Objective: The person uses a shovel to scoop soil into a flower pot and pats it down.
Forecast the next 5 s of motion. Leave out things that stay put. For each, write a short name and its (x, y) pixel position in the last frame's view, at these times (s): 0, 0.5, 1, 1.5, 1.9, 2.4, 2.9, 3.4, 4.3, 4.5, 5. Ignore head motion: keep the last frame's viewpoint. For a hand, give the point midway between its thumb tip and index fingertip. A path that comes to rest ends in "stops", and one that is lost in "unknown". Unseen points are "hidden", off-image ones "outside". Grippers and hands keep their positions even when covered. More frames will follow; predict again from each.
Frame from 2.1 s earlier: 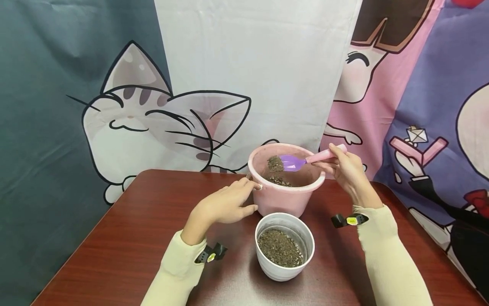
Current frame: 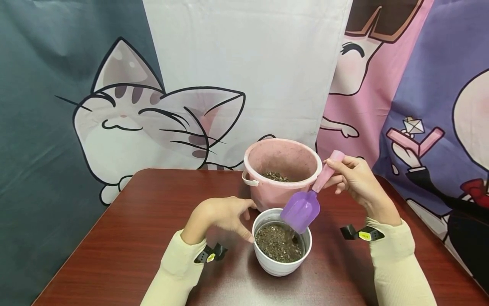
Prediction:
purple shovel with pink handle: (313, 193) (311, 191) (309, 183) (313, 157) (300, 141) (280, 157) (275, 163) (278, 168) stops
left hand: (254, 228) (255, 224) (256, 206) (256, 173) (251, 169) (250, 169) (250, 171) (251, 171) (252, 174) stops
right hand: (326, 164) (327, 164) (329, 159) (337, 145) (318, 130) (286, 140) (279, 145) (280, 154) (276, 165) stops

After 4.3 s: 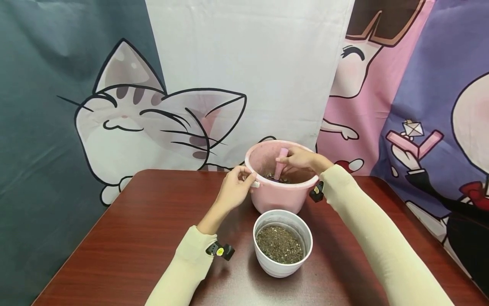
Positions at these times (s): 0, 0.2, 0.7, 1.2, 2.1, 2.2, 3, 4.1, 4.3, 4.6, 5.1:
purple shovel with pink handle: (280, 167) (281, 170) (281, 169) (280, 167) (293, 156) (296, 156) (312, 166) (315, 192) (313, 196) (305, 203) (302, 205)
left hand: (254, 175) (254, 175) (255, 176) (254, 177) (250, 176) (249, 177) (258, 227) (259, 231) stops
right hand: (277, 166) (277, 169) (277, 167) (282, 156) (305, 143) (308, 143) (329, 153) (328, 171) (325, 174) (314, 181) (310, 184)

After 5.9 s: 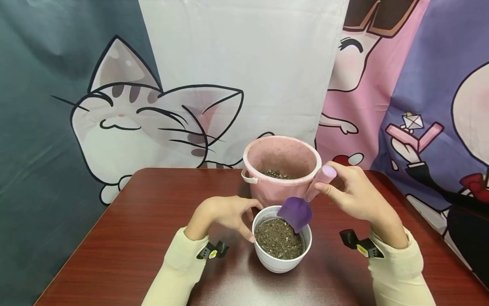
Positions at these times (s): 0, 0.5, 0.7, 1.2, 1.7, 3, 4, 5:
purple shovel with pink handle: (307, 199) (313, 177) (315, 151) (280, 150) (274, 160) (282, 162) stops
left hand: (259, 229) (257, 209) (256, 192) (249, 176) (250, 179) stops
right hand: (316, 185) (336, 152) (342, 139) (291, 134) (275, 146) (279, 158) (276, 155) (288, 144)

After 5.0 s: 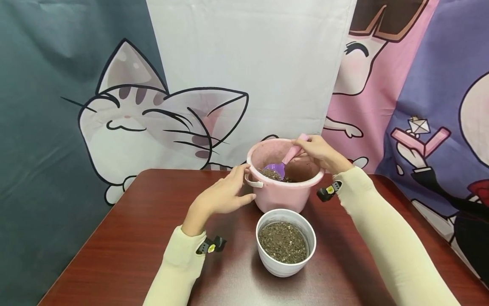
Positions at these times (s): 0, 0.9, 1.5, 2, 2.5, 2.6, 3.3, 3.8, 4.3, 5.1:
purple shovel with pink handle: (284, 162) (307, 163) (314, 165) (325, 168) (321, 184) (320, 186) (315, 197) (313, 199) (311, 199) (308, 192)
left hand: (253, 183) (267, 214) (270, 230) stops
right hand: (292, 147) (321, 151) (331, 152) (340, 154) (335, 164) (333, 166) (325, 174) (322, 177) (319, 176) (321, 170)

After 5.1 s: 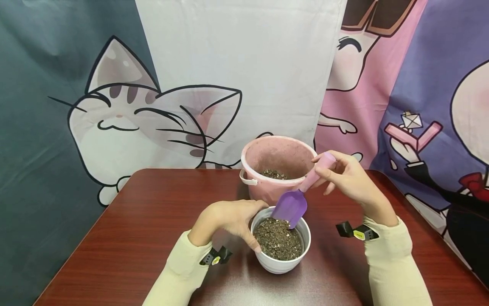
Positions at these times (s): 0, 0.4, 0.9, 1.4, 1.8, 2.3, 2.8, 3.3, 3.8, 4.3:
purple shovel with pink handle: (302, 190) (307, 188) (306, 161) (287, 143) (277, 155) (276, 162) (276, 160) (275, 162) (278, 164) (282, 164)
left hand: (265, 231) (264, 227) (259, 188) (248, 169) stops
right hand: (314, 167) (323, 163) (330, 144) (305, 130) (285, 138) (279, 148) (279, 144) (276, 152) stops

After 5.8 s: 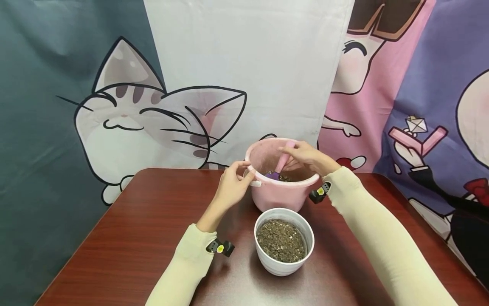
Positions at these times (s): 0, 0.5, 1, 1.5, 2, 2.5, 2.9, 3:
purple shovel with pink handle: (280, 166) (282, 161) (293, 156) (310, 158) (320, 168) (318, 194) (309, 207) (308, 207)
left hand: (251, 167) (252, 168) (246, 165) (257, 183) (256, 204) (256, 232) (261, 233) (261, 232)
right hand: (280, 154) (287, 147) (305, 141) (325, 146) (335, 154) (332, 175) (322, 188) (320, 188)

